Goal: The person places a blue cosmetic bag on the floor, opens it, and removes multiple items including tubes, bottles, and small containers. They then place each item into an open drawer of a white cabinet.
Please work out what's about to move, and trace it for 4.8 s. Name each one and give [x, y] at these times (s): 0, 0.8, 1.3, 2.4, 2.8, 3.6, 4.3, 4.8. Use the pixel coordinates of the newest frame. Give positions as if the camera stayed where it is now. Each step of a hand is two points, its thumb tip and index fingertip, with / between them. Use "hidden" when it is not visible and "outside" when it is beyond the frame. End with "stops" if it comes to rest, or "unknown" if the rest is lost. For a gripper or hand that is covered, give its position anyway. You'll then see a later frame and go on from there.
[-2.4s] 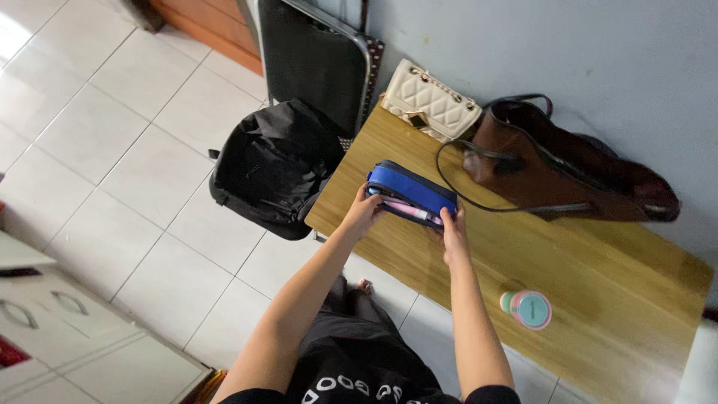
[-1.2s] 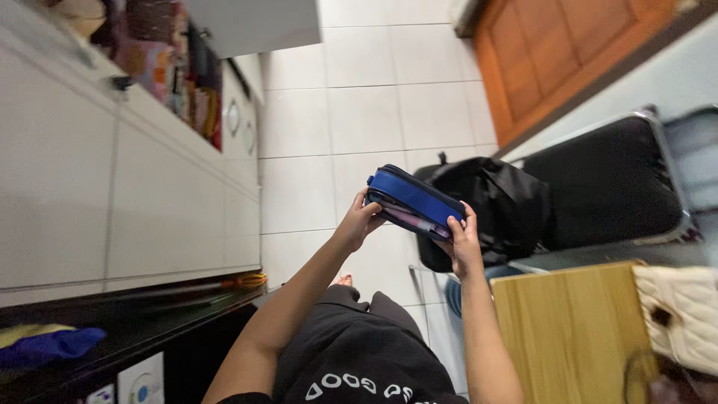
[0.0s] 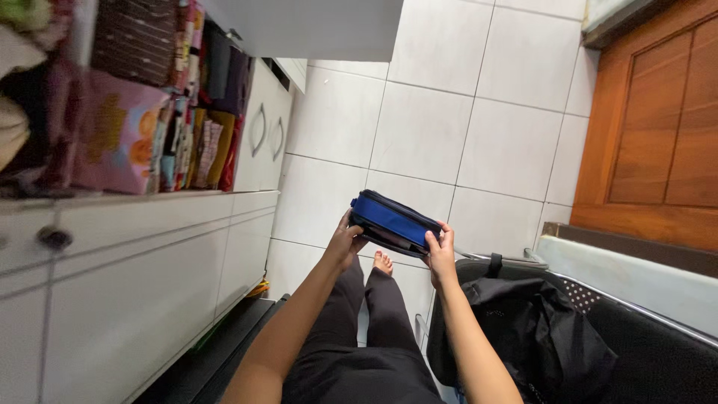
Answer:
blue cosmetic bag: [395, 223] [399, 195] [397, 190] stops
white mirrored wardrobe door: [305, 27] [305, 27] [305, 27] [305, 27] [305, 27] [305, 27] [305, 27] outside
left hand: [361, 229]/[353, 207] [378, 196]/[377, 184] [379, 191]/[378, 180] [377, 196]/[373, 186] [377, 197]/[370, 180] [359, 152]/[339, 121] [318, 90]/[270, 47] [308, 112]/[258, 74]
right hand: [427, 233]/[436, 221] [417, 204]/[424, 200] [414, 199]/[419, 195] [405, 203]/[420, 194] [402, 199]/[419, 187] [377, 145]/[407, 116] outside outside

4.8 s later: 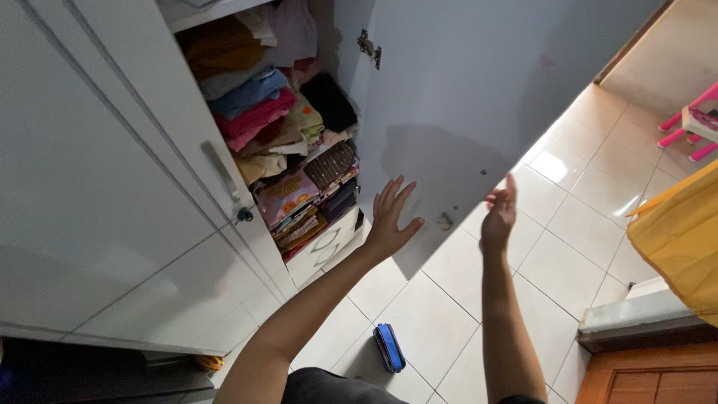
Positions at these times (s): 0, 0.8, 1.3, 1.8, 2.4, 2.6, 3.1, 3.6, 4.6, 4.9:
white mirrored wardrobe door: [471, 103] [367, 61] [385, 51] [379, 76] [309, 207] stops
white drawer with curved handle: [324, 242] [324, 242] [324, 242] [324, 242] [324, 242] [324, 242] [324, 242] [324, 242] [324, 242] [339, 246]
left hand: [424, 221]/[415, 184] [296, 211]/[277, 167] [259, 194]/[267, 161] [269, 209]/[274, 178] [318, 264]/[322, 230] [332, 286]/[337, 255] [343, 297]/[347, 266] [332, 293]/[336, 267] [333, 269]/[334, 255] [327, 272]/[327, 257]
right hand: [507, 191]/[510, 175] [309, 180]/[308, 176] [281, 168]/[281, 158] [280, 174]/[277, 163] [330, 243]/[337, 218] [344, 265]/[354, 246] [360, 280]/[369, 264] [347, 283]/[356, 271] [341, 259]/[345, 248] [331, 254]/[332, 248]

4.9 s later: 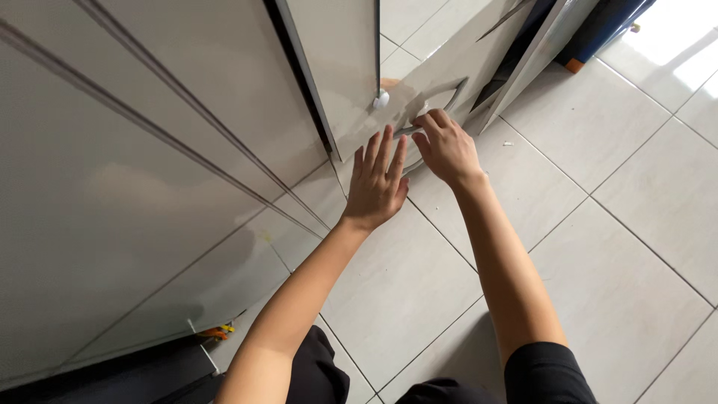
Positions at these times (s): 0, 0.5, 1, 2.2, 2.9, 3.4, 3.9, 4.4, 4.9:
blue cosmetic bag: [542, 338] [542, 338] [542, 338] [542, 338] [534, 353] [514, 317] [483, 278] [492, 277] [491, 279]
white drawer with curved handle: [434, 108] [433, 121] [470, 131] [502, 168] stops
left hand: [406, 180]/[404, 137] [381, 191]/[376, 151] [388, 200]/[388, 179] [555, 273]/[601, 231] [485, 306]/[508, 282] [474, 304]/[490, 274] [451, 282]/[457, 251] [459, 279]/[477, 261] [455, 285]/[478, 268]
right hand: [414, 136]/[416, 124] [411, 144]/[419, 133] [446, 169]/[452, 159] [598, 240]/[599, 219] [528, 354]/[555, 329] [519, 314]/[521, 290] [479, 274]/[474, 251] [475, 281]/[479, 283] [470, 286]/[469, 283]

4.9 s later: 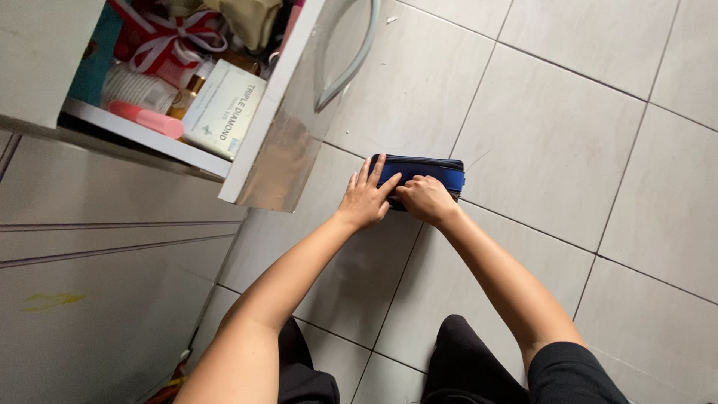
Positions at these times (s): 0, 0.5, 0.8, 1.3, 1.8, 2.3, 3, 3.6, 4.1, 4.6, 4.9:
pink and cream cosmetic tube: hidden [484, 153] [505, 157] [487, 171] [490, 173] stops
slim black and white makeup stick: hidden hidden hidden hidden hidden hidden [417, 194] [492, 207] [472, 197] [493, 202] [493, 202]
left hand: [385, 204]/[399, 175] [381, 196]/[407, 177] [381, 200]/[407, 177] [380, 201]/[406, 180] [389, 203]/[404, 190] [392, 204]/[401, 176] [390, 204]/[396, 174] [388, 205]/[403, 174] [388, 206]/[404, 175] [402, 211]/[405, 184] [402, 214]/[403, 182]
right hand: [399, 199]/[398, 196] [494, 144]/[489, 136] [513, 157]/[515, 153] [495, 179]/[497, 172] [471, 179]/[471, 178] [424, 198]/[422, 190] [426, 192]/[428, 191] [497, 219]/[499, 216] [478, 209]/[479, 203] [450, 198]/[452, 194] [418, 205]/[416, 196]

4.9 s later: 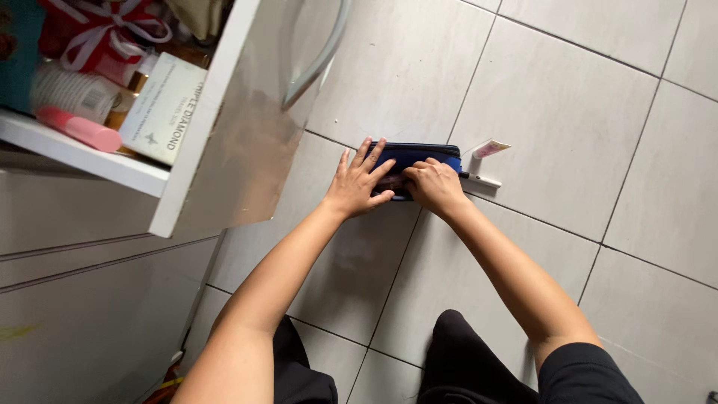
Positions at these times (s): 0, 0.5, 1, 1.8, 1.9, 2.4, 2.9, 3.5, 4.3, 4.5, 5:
slim amber bottle: hidden [396, 181] [474, 194] [461, 193] [462, 193] [478, 190] stops
light pink cosmetic tube: hidden hidden hidden hidden hidden hidden hidden [416, 179] [557, 170] [537, 159] [514, 149]
left hand: [391, 195]/[391, 161] [392, 193]/[392, 160] [385, 192]/[392, 156] [388, 194]/[394, 157] [390, 194]/[394, 157] [393, 199]/[393, 170] [394, 203]/[393, 164] [390, 198]/[398, 160] [396, 183]/[408, 140] [399, 182]/[408, 138] [403, 185]/[411, 140]
right hand: [407, 184]/[405, 175] [413, 179]/[414, 174] [478, 201]/[483, 197] [476, 195]/[478, 189] [475, 190]/[479, 185] [410, 185]/[407, 182] [401, 190]/[408, 181] [434, 180]/[435, 178] [535, 169]/[537, 160] [513, 159]/[522, 151] [490, 153]/[500, 146]

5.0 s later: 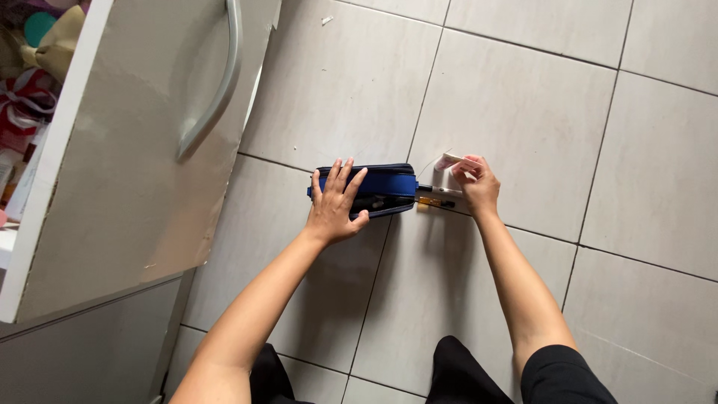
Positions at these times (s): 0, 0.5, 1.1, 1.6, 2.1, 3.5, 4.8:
light pink cosmetic tube: [466, 167] [452, 180] stops
left hand: [364, 214]/[365, 170] [342, 205]/[349, 182] [346, 213]/[355, 191] [345, 216]/[353, 194] [345, 222]/[352, 184] [349, 219]/[357, 182] [357, 222]/[355, 180]
right hand: [453, 169]/[462, 161] [480, 166]/[481, 156] [383, 201]/[375, 192] [386, 200]/[367, 193] [384, 196]/[381, 186] [466, 196]/[481, 179] [372, 212]/[381, 188]

